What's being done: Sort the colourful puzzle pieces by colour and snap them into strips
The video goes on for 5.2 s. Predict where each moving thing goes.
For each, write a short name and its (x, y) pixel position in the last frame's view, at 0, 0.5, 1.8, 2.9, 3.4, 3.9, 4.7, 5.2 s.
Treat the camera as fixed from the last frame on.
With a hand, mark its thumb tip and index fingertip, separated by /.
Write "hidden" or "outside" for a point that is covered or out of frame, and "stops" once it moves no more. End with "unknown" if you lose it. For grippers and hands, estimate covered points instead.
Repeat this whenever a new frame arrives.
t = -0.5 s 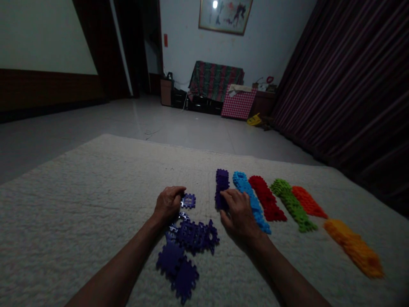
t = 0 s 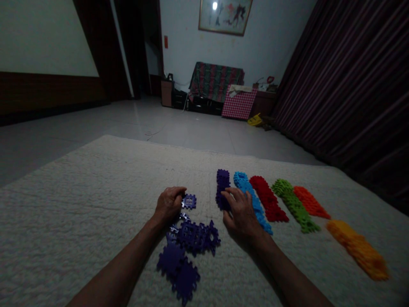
purple four-pane window piece: (190, 202) (190, 202) (208, 205) (223, 208) hidden hidden hidden hidden
solid purple square piece: (186, 281) (186, 281) (186, 281) (186, 281) (186, 281) (186, 281) (187, 287) (188, 293)
purple triangle puzzle piece: (212, 236) (212, 236) (212, 236) (212, 236) (212, 236) (202, 238) hidden hidden
left hand: (178, 196)/(187, 190) (183, 198)/(190, 193) (183, 196)/(189, 192) (184, 196)/(189, 192) (181, 193)/(186, 189) (178, 219)/(179, 206) (178, 227)/(183, 215) (176, 227)/(181, 214)
right hand: (228, 212)/(220, 194) (218, 215)/(209, 202) (212, 215)/(208, 199) (227, 217)/(222, 204) (219, 228)/(209, 221) (209, 238)/(207, 220) (184, 282)/(198, 230) (189, 284)/(196, 233)

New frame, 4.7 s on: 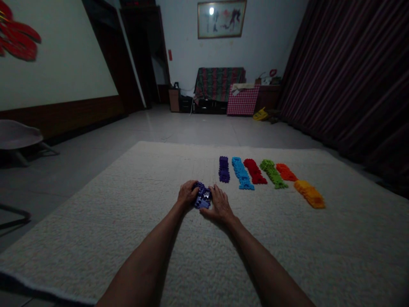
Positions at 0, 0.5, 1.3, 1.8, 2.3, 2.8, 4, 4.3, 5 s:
purple openwork square piece: hidden hidden hidden hidden (202, 189) (200, 189) (224, 187) (224, 186) (224, 179)
left hand: (197, 188)/(199, 182) (196, 187)/(198, 181) (200, 179)/(202, 176) stops
right hand: (203, 210)/(208, 187) (205, 211)/(207, 188) (218, 198)/(214, 182) (218, 199)/(212, 184) (218, 201)/(211, 191) (200, 195)/(200, 188) (226, 192)/(223, 183) (226, 190)/(223, 184) (228, 184)/(225, 176)

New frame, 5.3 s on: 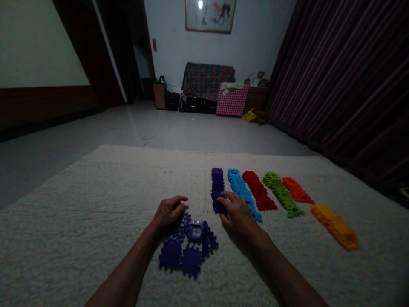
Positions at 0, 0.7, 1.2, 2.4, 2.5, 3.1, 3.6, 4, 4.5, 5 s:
purple square frame piece: (196, 231) (196, 231) (196, 231) (196, 233) (198, 233) (197, 229) (211, 225) (208, 224) (221, 207) (220, 207)
right hand: (225, 213)/(217, 200) (224, 211)/(214, 199) (224, 208)/(214, 197) (202, 234)/(196, 215) (200, 240)/(193, 220) (198, 235)/(191, 223) (212, 228)/(208, 215) (210, 232)/(205, 216) (224, 215)/(218, 202) (222, 213)/(218, 200)

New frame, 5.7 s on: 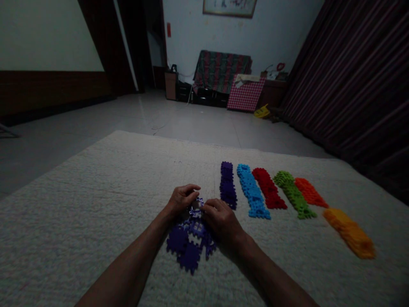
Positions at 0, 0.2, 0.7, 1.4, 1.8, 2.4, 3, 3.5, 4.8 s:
purple cut-out square piece: (197, 207) (202, 205) (205, 204) (229, 205) (229, 205) hidden hidden hidden hidden
solid purple square piece: (178, 240) (178, 240) (178, 240) (178, 240) (178, 240) (178, 240) (178, 240) (179, 238) (198, 235)
left hand: (198, 193)/(201, 191) (196, 191)/(199, 188) (191, 187)/(193, 183) (192, 187)/(194, 184) (192, 188)/(194, 184) (190, 185)/(191, 181) (181, 218)/(182, 206) (182, 236)/(179, 213) (180, 216)/(184, 204)
right hand: (205, 211)/(200, 210) (210, 208)/(205, 208) (211, 211)/(206, 198) (231, 213)/(227, 198) (234, 212)/(228, 198) (223, 224)/(220, 230) (224, 221)/(219, 223) (202, 243)/(206, 225) (199, 242)/(198, 222)

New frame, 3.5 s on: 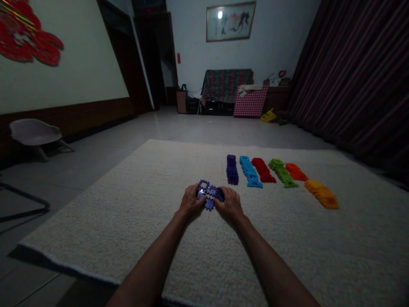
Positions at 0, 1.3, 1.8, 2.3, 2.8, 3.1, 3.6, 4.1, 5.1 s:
solid purple square piece: (201, 195) (213, 191) (218, 188) (233, 182) (233, 181) hidden hidden hidden hidden
left hand: (203, 197)/(200, 184) (201, 184)/(203, 178) (198, 185)/(202, 183) (197, 186)/(202, 183) (194, 186)/(199, 182) (198, 187)/(203, 183) (204, 189)/(207, 187) (204, 189)/(205, 189) (203, 182)/(205, 184)
right hand: (216, 198)/(218, 189) (214, 197)/(213, 186) (219, 191)/(219, 182) (235, 187)/(234, 178) (232, 188)/(228, 180) (214, 199)/(212, 186) (213, 201)/(209, 188) (212, 197)/(210, 184) (214, 188)/(213, 181)

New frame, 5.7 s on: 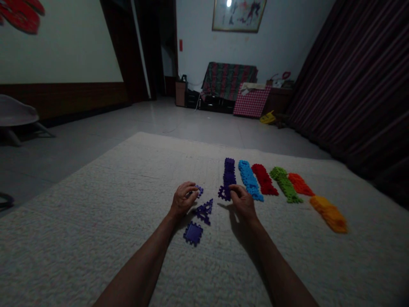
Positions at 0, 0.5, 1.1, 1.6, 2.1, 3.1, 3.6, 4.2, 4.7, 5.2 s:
solid purple square piece: (193, 233) (193, 233) (193, 233) (193, 233) (193, 233) (193, 233) (193, 233) (193, 233) (192, 233) (202, 214)
purple piece with round hole: (197, 191) (197, 191) (197, 192) (200, 191) (210, 195) (233, 198) (233, 199) hidden hidden hidden
left hand: (196, 192)/(198, 191) (190, 188)/(191, 187) (192, 192)/(195, 188) (198, 197)/(201, 194) (205, 200)/(207, 191) (186, 189)/(190, 183) (186, 189)/(191, 183) (182, 186)/(185, 181) (178, 195)/(185, 191) (180, 198)/(188, 194)
right hand: (231, 191)/(227, 188) (239, 193)/(233, 189) (216, 202)/(210, 194) (212, 204)/(207, 198) (215, 194)/(215, 191) (239, 197)/(236, 193) (241, 193)/(237, 190) (214, 213)/(208, 210) (194, 245)/(192, 227) (211, 220)/(205, 217)

